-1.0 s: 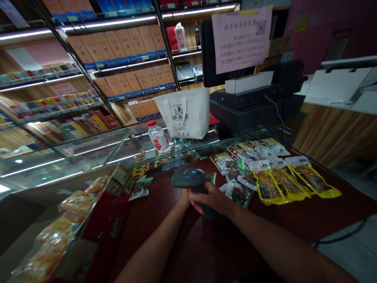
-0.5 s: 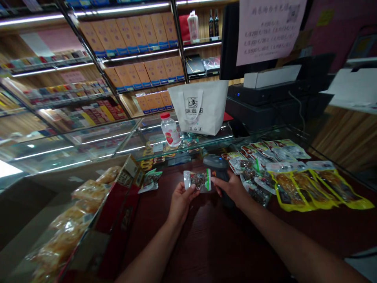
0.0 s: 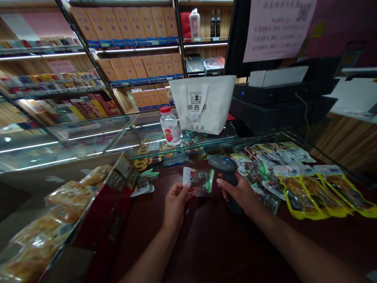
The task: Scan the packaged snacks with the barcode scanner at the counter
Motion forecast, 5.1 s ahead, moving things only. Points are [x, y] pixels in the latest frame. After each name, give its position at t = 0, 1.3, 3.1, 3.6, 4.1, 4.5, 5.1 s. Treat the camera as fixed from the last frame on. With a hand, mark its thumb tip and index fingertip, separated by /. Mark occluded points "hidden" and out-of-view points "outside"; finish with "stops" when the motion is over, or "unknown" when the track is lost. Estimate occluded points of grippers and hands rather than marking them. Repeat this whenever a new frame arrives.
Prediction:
dark gray handheld barcode scanner: [227, 175] [218, 186] [225, 196] [230, 170] [226, 171] [229, 171] [218, 188]
small clear snack packet with green edge: [199, 180] [175, 173] hidden [163, 177] stops
small clear snack packet with green edge: [267, 200] [267, 200] hidden [214, 190] [212, 194] [196, 184] [181, 180]
left hand: [193, 185]/[189, 188] [176, 184]/[173, 188] unknown
right hand: [216, 179]/[220, 177] [210, 191]/[213, 197] [228, 216]/[212, 207] [220, 176]/[221, 175] [216, 183]/[219, 175] [219, 180]/[221, 175] [210, 192]/[216, 206]

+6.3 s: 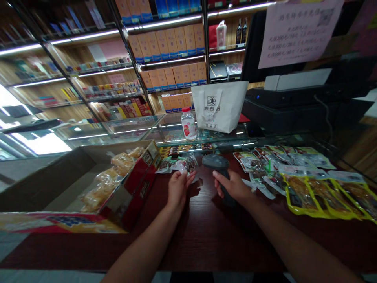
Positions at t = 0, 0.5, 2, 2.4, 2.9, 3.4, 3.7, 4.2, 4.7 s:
dark gray handheld barcode scanner: [220, 170] [221, 168] [241, 161] [242, 163] [246, 161] [240, 161] [241, 162] [246, 161] [248, 160]
small clear snack packet with green edge: [187, 165] [161, 182] stops
small clear snack packet with green edge: hidden hidden [219, 176] [225, 181] [226, 176] [230, 190] [231, 185] [228, 174] [227, 169]
left hand: [187, 173]/[184, 174] [164, 188]/[167, 181] [215, 169]/[214, 175] [217, 168]/[217, 178] [221, 170]/[221, 171] [230, 189]/[226, 183] [231, 186]/[230, 178] [228, 180]/[227, 175] [222, 174]/[219, 176]
right hand: [212, 171]/[216, 185] [214, 170]/[217, 183] [230, 167]/[235, 165] [232, 174]/[234, 168] [235, 169]/[237, 165] [231, 178]/[233, 168] [233, 175]/[234, 170] [235, 169]/[238, 166] [236, 168]/[242, 168]

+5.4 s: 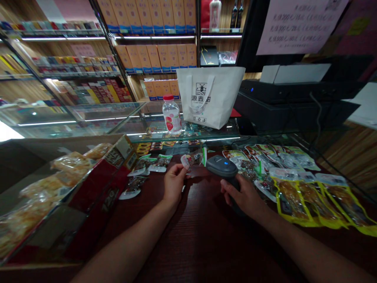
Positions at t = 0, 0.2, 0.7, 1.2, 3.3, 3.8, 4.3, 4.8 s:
dark gray handheld barcode scanner: [226, 175] [226, 175] [228, 174] [226, 175] [232, 178] [228, 171] [234, 171] [234, 168]
small clear snack packet with green edge: [195, 159] [195, 159] [195, 160] [189, 161] [152, 175] stops
small clear snack packet with green edge: hidden hidden hidden hidden hidden [216, 199] [215, 191] [205, 178]
right hand: [220, 181]/[223, 187] [220, 182]/[223, 187] [222, 181]/[225, 188] [220, 181]/[224, 189] [227, 192]/[226, 195] [217, 184]/[221, 176] [222, 181]/[223, 173] [223, 177]/[226, 172]

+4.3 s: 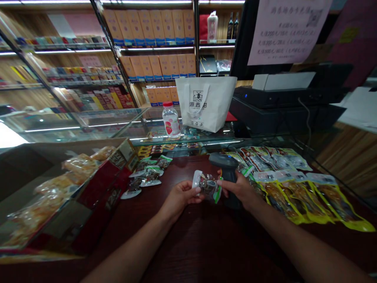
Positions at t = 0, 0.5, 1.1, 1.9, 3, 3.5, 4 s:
dark gray handheld barcode scanner: [227, 171] [229, 168] [219, 177] [220, 177] [222, 174] [223, 174] [229, 167]
small clear snack packet with green edge: [207, 186] [198, 175] [186, 167] [184, 171] [135, 180] stops
left hand: [203, 189]/[197, 189] [195, 181]/[189, 184] [184, 173]/[180, 175] [181, 181]/[177, 183] [188, 184]/[187, 181] unknown
right hand: [216, 180]/[218, 173] [218, 177]/[221, 173] [214, 183]/[214, 185] [215, 180]/[214, 186] [218, 180]/[217, 191] [219, 185]/[214, 182] [225, 176]/[220, 176]

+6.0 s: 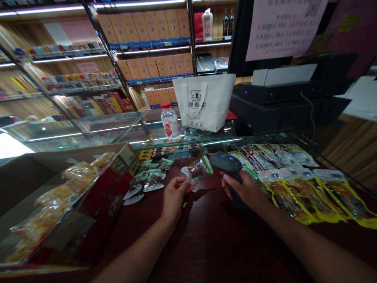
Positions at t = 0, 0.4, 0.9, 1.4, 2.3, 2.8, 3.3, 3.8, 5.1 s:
dark gray handheld barcode scanner: [230, 171] [223, 177] [224, 176] [225, 177] [224, 191] [229, 182] [232, 173] [232, 167] [224, 177]
small clear snack packet with green edge: [197, 168] [194, 168] [194, 169] [166, 165] [156, 173] stops
small clear snack packet with green edge: hidden hidden hidden hidden [264, 180] [231, 178] [209, 177] [208, 182] [191, 166]
left hand: [192, 179]/[187, 180] [191, 178]/[186, 179] [192, 178]/[186, 180] [165, 175]/[165, 176] unknown
right hand: [223, 175]/[222, 177] [218, 182]/[222, 189] [219, 181]/[224, 193] [218, 179]/[221, 189] [228, 207]/[218, 205] unknown

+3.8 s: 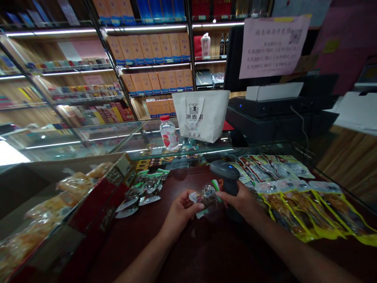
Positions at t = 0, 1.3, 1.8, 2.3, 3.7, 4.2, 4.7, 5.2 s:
dark gray handheld barcode scanner: [229, 179] [221, 189] [220, 190] [221, 192] [223, 189] [217, 188] [212, 203] [223, 191]
small clear snack packet with green edge: [204, 195] [188, 178] [188, 178] [188, 178] [132, 193] hidden hidden hidden
small clear snack packet with green edge: hidden hidden hidden hidden hidden [252, 196] [232, 201] [213, 206]
left hand: [206, 206]/[199, 200] [184, 186]/[182, 187] [184, 186]/[182, 187] [184, 187]/[181, 189] [126, 198]/[129, 189] [163, 204]/[164, 201] unknown
right hand: [216, 192]/[221, 183] [214, 195]/[216, 199] [213, 196]/[216, 201] [214, 195]/[217, 202] [215, 192]/[220, 204] [214, 197]/[215, 200] [212, 228]/[207, 212] [218, 207]/[218, 209]

